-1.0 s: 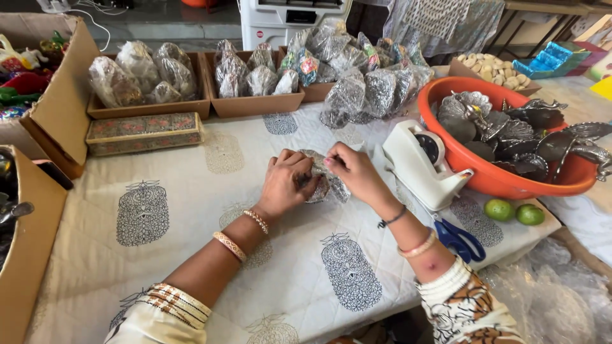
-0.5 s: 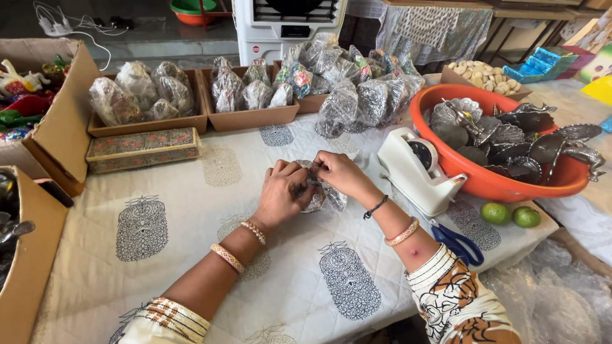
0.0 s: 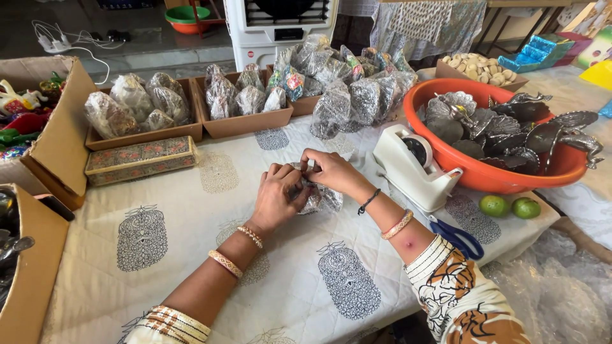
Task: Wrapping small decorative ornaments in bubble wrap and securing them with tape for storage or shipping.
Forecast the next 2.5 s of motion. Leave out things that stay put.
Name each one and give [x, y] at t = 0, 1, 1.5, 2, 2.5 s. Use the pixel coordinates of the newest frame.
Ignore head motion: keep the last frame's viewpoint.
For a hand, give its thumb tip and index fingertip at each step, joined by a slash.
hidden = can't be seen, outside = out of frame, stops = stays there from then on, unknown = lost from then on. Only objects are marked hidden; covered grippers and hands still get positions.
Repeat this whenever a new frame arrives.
right hand: [306, 176]/[307, 166] [306, 176]/[309, 168] [313, 177]/[310, 167] [324, 181]/[326, 178] [328, 174]/[333, 182]

